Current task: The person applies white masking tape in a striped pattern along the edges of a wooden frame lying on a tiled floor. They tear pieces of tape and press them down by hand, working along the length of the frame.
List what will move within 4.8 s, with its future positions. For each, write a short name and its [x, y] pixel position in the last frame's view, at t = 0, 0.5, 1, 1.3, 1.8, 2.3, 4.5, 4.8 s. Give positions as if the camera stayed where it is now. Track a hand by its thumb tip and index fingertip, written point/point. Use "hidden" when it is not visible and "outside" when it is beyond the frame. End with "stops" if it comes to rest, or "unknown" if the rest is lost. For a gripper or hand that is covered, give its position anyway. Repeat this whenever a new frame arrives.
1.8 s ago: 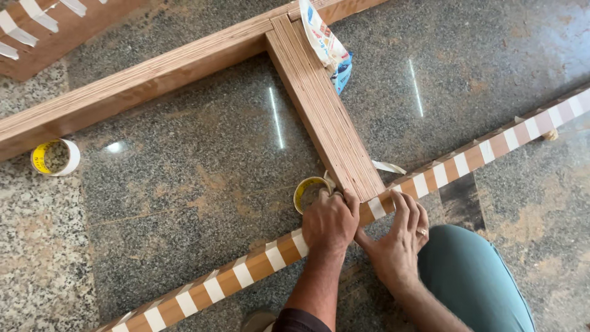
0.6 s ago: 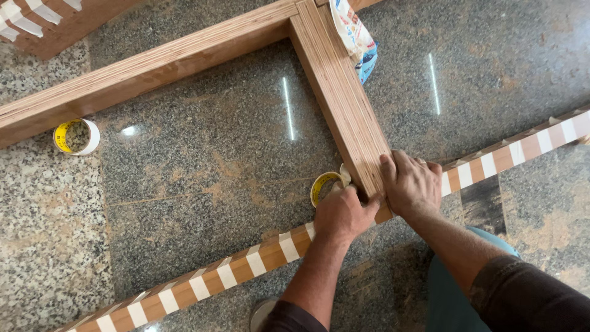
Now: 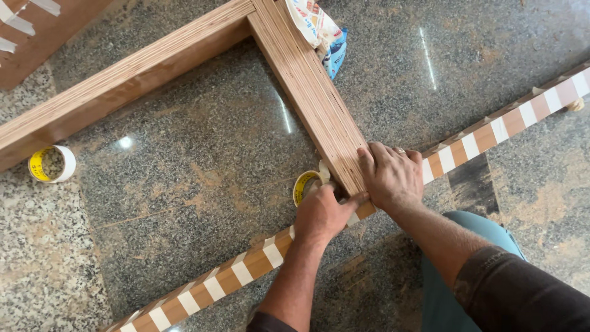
masking tape roll with yellow core: [311, 189] [311, 187] [307, 189] [304, 187] [296, 187] [275, 193] [178, 263] [176, 249]
left hand: [367, 197]/[348, 190] [366, 195]/[344, 193] [357, 192]/[338, 192] [357, 196]/[337, 190] [357, 196]/[341, 188] [329, 209]/[292, 184] [225, 257]/[216, 275] [217, 245]/[209, 254]
right hand: [363, 149]/[369, 152] [362, 149]/[368, 152] [358, 150]/[364, 153] [358, 148]/[363, 151] [366, 201]/[367, 179] [361, 199]/[365, 179] unknown

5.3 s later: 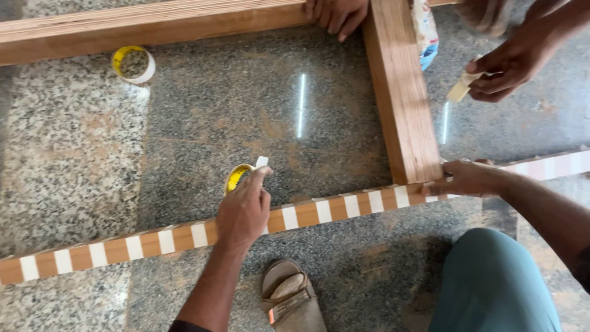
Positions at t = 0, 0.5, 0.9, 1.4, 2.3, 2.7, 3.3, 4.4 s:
masking tape roll with yellow core: [242, 181] [248, 171] [228, 177] [215, 173] [224, 191] [263, 255] outside outside
left hand: [262, 187]/[265, 169] [271, 186]/[254, 155] [255, 193]/[241, 175] [243, 190]/[235, 184] [239, 203]/[228, 197] [298, 285]/[272, 271] outside outside
right hand: [426, 193]/[431, 183] [448, 200]/[501, 159] [346, 255]/[346, 244] [314, 189]/[331, 166] [316, 198]/[329, 188] [309, 243]/[303, 228] outside outside

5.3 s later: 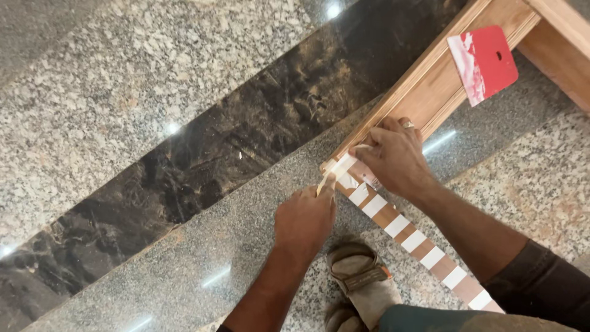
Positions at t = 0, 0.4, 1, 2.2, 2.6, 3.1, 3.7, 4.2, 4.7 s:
masking tape roll with yellow core: [322, 190] [321, 188] [317, 188] [318, 238] [349, 223] [341, 217] [347, 199] [344, 189] [346, 190]
left hand: [333, 198]/[330, 175] [333, 199]/[331, 174] [328, 198]/[326, 176] [331, 239]/[320, 218] [368, 228]/[358, 204] [364, 217]/[350, 207] [360, 211]/[358, 187] [350, 196]/[348, 180] [349, 206]/[347, 178]
right hand: [352, 153]/[369, 157] [351, 151]/[368, 152] [359, 134]/[393, 90] [347, 200]/[367, 144] [365, 203]/[362, 206] [359, 207]/[358, 190] [371, 167]/[381, 177] [364, 165]/[375, 173] [364, 165]/[379, 173]

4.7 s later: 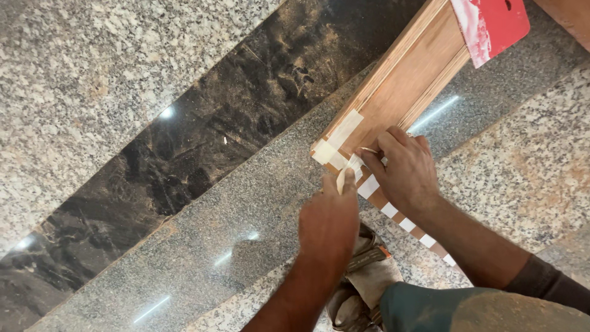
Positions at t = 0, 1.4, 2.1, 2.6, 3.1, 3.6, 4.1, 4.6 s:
masking tape roll with yellow core: [341, 183] [312, 210] [324, 196] [336, 297] [305, 247] [308, 250] [312, 179] [305, 177]
left hand: [345, 200]/[341, 169] [333, 215]/[341, 186] [335, 203]/[331, 176] [345, 269]/[338, 259] [314, 244]/[305, 229] [317, 248]/[309, 232] [340, 169]/[311, 159] [346, 155]/[327, 144]
right hand: [359, 154]/[377, 162] [365, 143]/[405, 115] [341, 169]/[385, 104] [340, 173]/[385, 103] [365, 184]/[373, 171] [366, 173]/[370, 176] [358, 164]/[369, 155] [357, 165]/[372, 153]

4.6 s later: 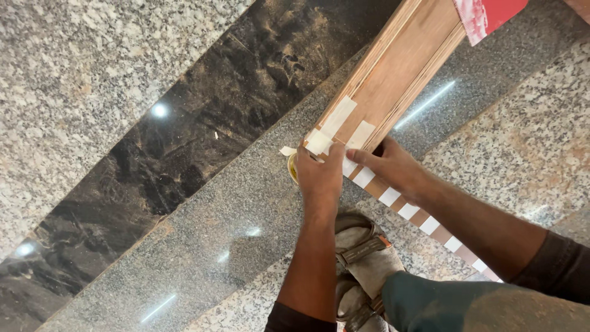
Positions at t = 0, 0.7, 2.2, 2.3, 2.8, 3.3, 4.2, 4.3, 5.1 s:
masking tape roll with yellow core: [299, 168] [301, 172] [307, 183] [307, 184] [308, 181] [304, 183] stops
left hand: [339, 144]/[321, 133] [305, 176]/[286, 157] [310, 195]/[328, 151] [311, 196]/[328, 150] [310, 192]/[332, 144] [309, 194]/[332, 145] [306, 194]/[329, 146] [306, 195]/[331, 146] [312, 194]/[328, 151]
right hand: [351, 154]/[367, 142] [371, 154]/[381, 148] [345, 134]/[360, 136] [343, 134]/[362, 137] [341, 141]/[359, 137] [342, 139]/[360, 136] [334, 139]/[358, 75] [332, 139]/[366, 69] [336, 151]/[368, 69]

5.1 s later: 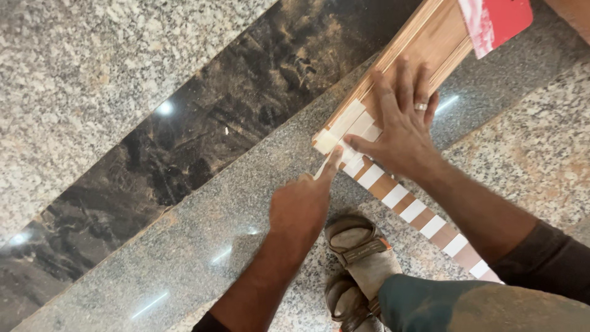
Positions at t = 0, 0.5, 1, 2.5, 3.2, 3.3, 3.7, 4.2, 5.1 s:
masking tape roll with yellow core: [312, 181] [314, 184] [300, 218] [280, 189] [287, 194] [287, 194] [296, 208] stops
left hand: [320, 190]/[337, 149] [337, 186]/[327, 166] [325, 211]/[308, 196] [286, 197]/[272, 174] [305, 204]/[293, 186] [308, 202]/[295, 182] [411, 182]/[364, 125] [392, 140]/[354, 93] [438, 226]/[404, 178]
right hand: [345, 150]/[379, 72] [332, 158]/[371, 78] [347, 178]/[374, 99] [492, 200]/[475, 193] [435, 221]/[429, 224] [423, 200]/[409, 200] [474, 147]/[370, 115] [515, 144]/[397, 92] outside/[455, 87]

